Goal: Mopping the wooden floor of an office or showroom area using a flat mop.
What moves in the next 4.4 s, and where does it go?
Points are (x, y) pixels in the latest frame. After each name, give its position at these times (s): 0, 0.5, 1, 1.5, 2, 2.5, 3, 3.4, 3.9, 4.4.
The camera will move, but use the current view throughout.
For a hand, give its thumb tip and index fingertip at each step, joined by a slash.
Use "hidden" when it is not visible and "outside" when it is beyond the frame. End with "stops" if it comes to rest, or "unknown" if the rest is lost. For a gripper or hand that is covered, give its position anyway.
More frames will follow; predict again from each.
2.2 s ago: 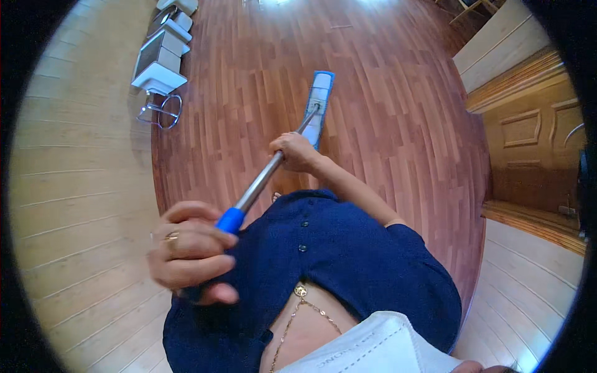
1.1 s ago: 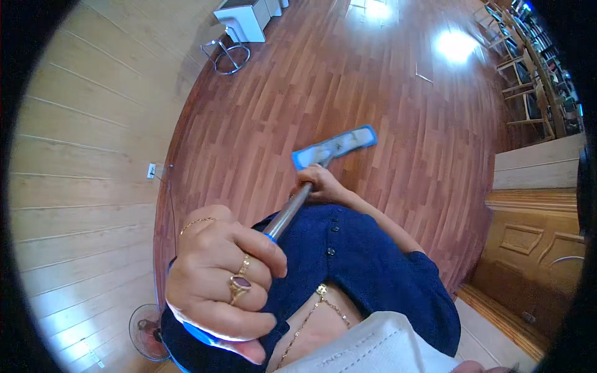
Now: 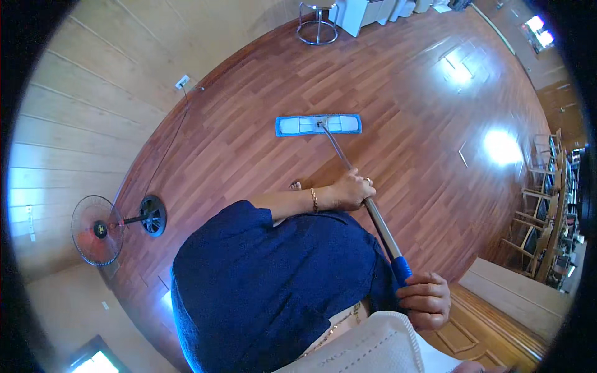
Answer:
flat mop with blue head and metal handle: (321, 124) (250, 96) (216, 66) (258, 74) (356, 126) (372, 126) (383, 94) (404, 84) (407, 65) (416, 58)
left hand: (365, 200)/(364, 198) (313, 146)/(311, 148) (257, 110)/(258, 100) (309, 133)/(309, 132) (382, 224)/(383, 220) (379, 205)/(378, 203) (375, 146)/(391, 136) (385, 128)/(395, 107) (361, 97)/(367, 93) (379, 79)/(383, 75)
right hand: (390, 329)/(411, 312) (341, 220)/(351, 215) (261, 154)/(262, 143) (330, 190)/(328, 181) (405, 330)/(413, 310) (393, 300)/(405, 292) (383, 155)/(390, 163) (363, 105)/(365, 95) (347, 89)/(354, 93) (365, 81)/(371, 81)

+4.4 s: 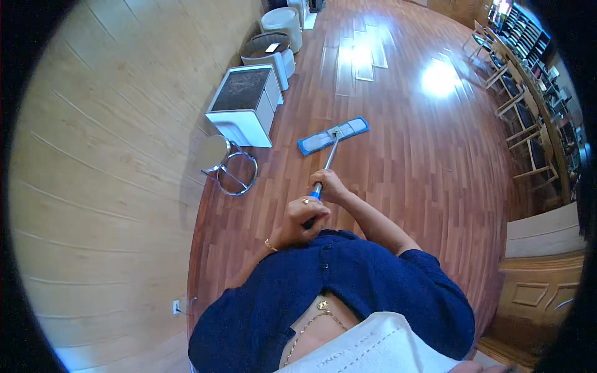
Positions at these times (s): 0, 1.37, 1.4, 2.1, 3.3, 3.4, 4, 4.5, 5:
flat mop with blue head and metal handle: (336, 134) (328, 70) (327, 69) (336, 46) (331, 29) stops
left hand: (324, 217)/(325, 213) (332, 132)/(333, 126) (333, 129)/(333, 123) (341, 89)/(339, 83) (361, 69)/(360, 64) (360, 68)/(360, 64) (360, 64)/(362, 59) (357, 63)/(359, 57) (346, 68)/(351, 62)
right hand: (310, 190)/(315, 186) (312, 129)/(319, 127) (313, 127)/(321, 125) (325, 98)/(332, 96) (340, 79)/(347, 76) (341, 79)/(347, 75) (343, 80)/(350, 77) (342, 79)/(349, 75) (336, 80)/(341, 78)

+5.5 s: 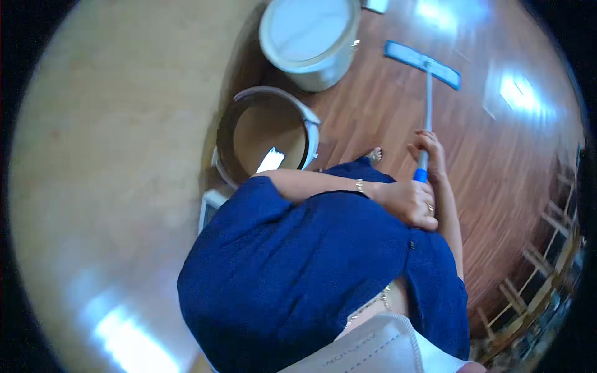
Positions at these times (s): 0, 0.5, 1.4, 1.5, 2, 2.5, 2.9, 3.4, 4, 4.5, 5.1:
flat mop with blue head and metal handle: (426, 63) (423, 64) (417, 67) (416, 69) (423, 68) (424, 59) (433, 43) (435, 31) (447, 11) outside outside
left hand: (422, 224)/(425, 219) (432, 228)/(430, 222) (420, 239)/(422, 234) (419, 240)/(421, 235) (417, 235)/(420, 229) (396, 202)/(403, 201) (397, 187)/(402, 186) (415, 154)/(422, 152) (430, 103)/(435, 99) (443, 65)/(446, 60) (451, 40)/(455, 36)
right hand: (408, 145)/(416, 144) (413, 148)/(423, 149) (404, 150)/(414, 153) (403, 151)/(413, 154) (404, 150)/(414, 151) (386, 136)/(395, 136) (384, 119)/(394, 120) (398, 102)/(406, 104) (410, 70)/(416, 71) (416, 46)/(424, 48) (426, 30)/(431, 31)

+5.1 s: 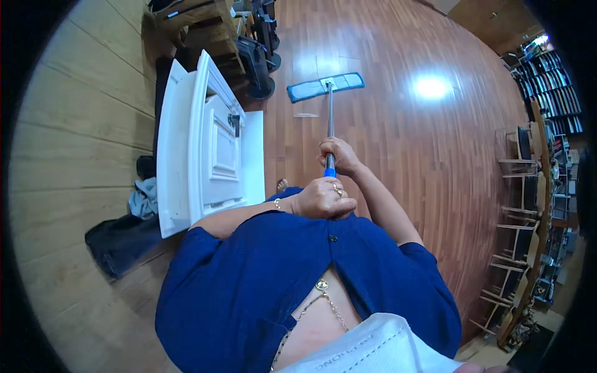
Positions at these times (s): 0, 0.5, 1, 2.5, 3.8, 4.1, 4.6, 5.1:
flat mop with blue head and metal handle: (328, 86) (328, 51) (325, 27) (346, 5) (384, 45) (398, 68) (407, 96) (417, 131)
left hand: (348, 210)/(351, 204) (342, 173)/(343, 167) (332, 128)/(334, 123) (296, 51)/(298, 49) outside outside (389, 2)/(393, 9) (398, 24)/(402, 29)
right hand: (321, 158)/(327, 155) (316, 130)/(322, 127) (308, 102)/(306, 94) (307, 49)/(304, 42) (344, 23)/(347, 26) (372, 55)/(369, 61) (393, 82)/(393, 86) (397, 109)/(392, 113)

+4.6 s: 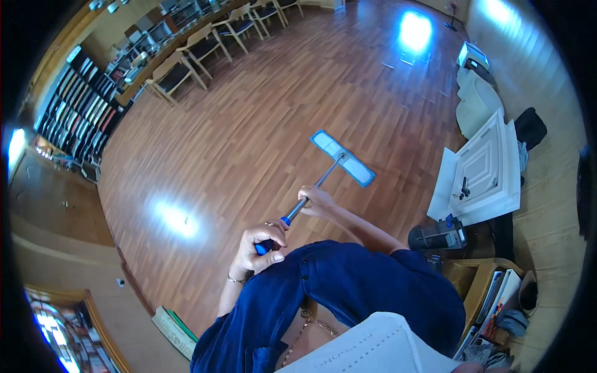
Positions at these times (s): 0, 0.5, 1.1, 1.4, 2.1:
flat mop with blue head and metal handle: (342, 157) (353, 128) (371, 103) (378, 93) (385, 79)
left hand: (287, 259)/(284, 249) (308, 219)/(306, 212) (351, 167)/(348, 167) (359, 145)/(356, 146) (383, 148)/(377, 145)
right hand: (298, 204)/(302, 201) (313, 180)/(323, 179) (341, 153)/(352, 151) (347, 138)/(357, 138) (366, 132)/(373, 128)

